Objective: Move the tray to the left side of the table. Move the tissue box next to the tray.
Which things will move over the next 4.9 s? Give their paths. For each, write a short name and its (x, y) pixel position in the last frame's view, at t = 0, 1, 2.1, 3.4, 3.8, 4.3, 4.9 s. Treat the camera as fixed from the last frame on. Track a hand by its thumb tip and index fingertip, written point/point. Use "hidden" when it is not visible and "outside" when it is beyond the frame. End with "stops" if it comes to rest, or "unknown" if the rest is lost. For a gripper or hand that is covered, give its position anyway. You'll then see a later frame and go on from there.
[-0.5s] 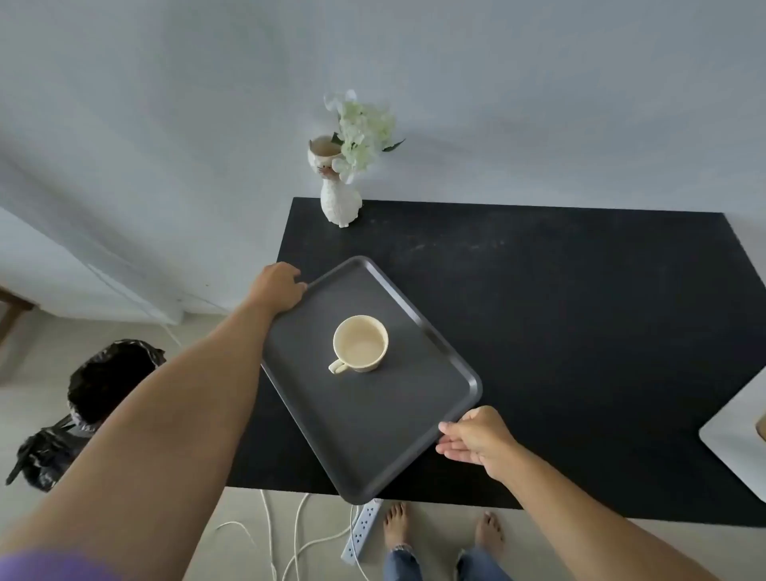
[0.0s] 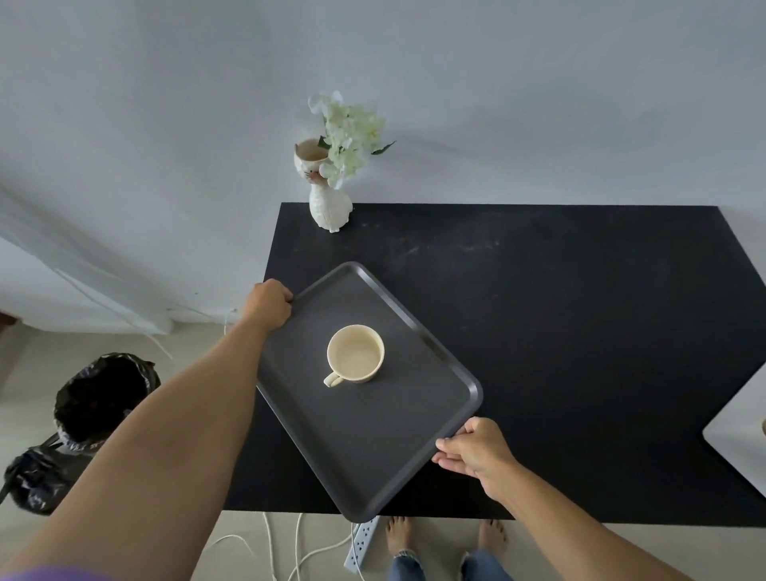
dark gray tray: (365, 387) (405, 376) (466, 277) (466, 261) stops
cream mug: (356, 355) (403, 338) (460, 252) (460, 238) stops
left hand: (277, 309)/(288, 311) (290, 347)/(293, 348) (369, 278)/(367, 273) (373, 262)/(374, 256) (374, 262)/(374, 255) (397, 242)/(384, 243) (506, 268)/(474, 258)
right hand: (443, 444)/(454, 440) (517, 368)/(519, 358) (550, 257)/(551, 252) (543, 242)/(544, 239) (544, 242)/(544, 240) (555, 232)/(563, 222) (680, 269)/(690, 253)

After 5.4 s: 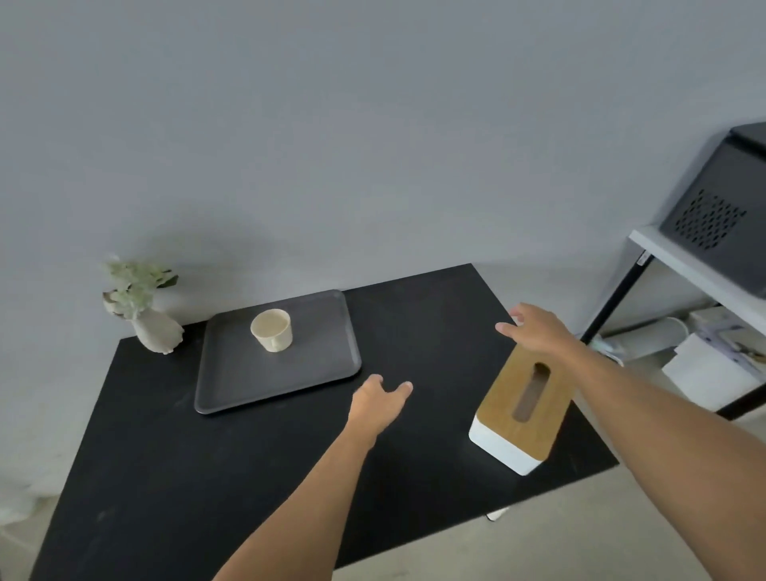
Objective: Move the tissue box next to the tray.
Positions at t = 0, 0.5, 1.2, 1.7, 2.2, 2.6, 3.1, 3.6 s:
white tissue box with wooden lid: (527, 401) (531, 400) (487, 377) (418, 316) (397, 289) (392, 277) stops
left hand: (409, 379)/(378, 376) (491, 417)/(474, 427) (457, 405)/(429, 394) (375, 332)/(379, 322) (354, 308)/(361, 305) (355, 292)/(361, 282) (355, 290)/(362, 277) (353, 286)/(361, 276)
right hand: (496, 324)/(509, 312) (537, 349)/(550, 336) (517, 339)/(516, 338) (454, 298)/(460, 291) (430, 275)/(435, 268) (424, 265)/(427, 260) (419, 266)/(424, 260) (416, 262)/(421, 259)

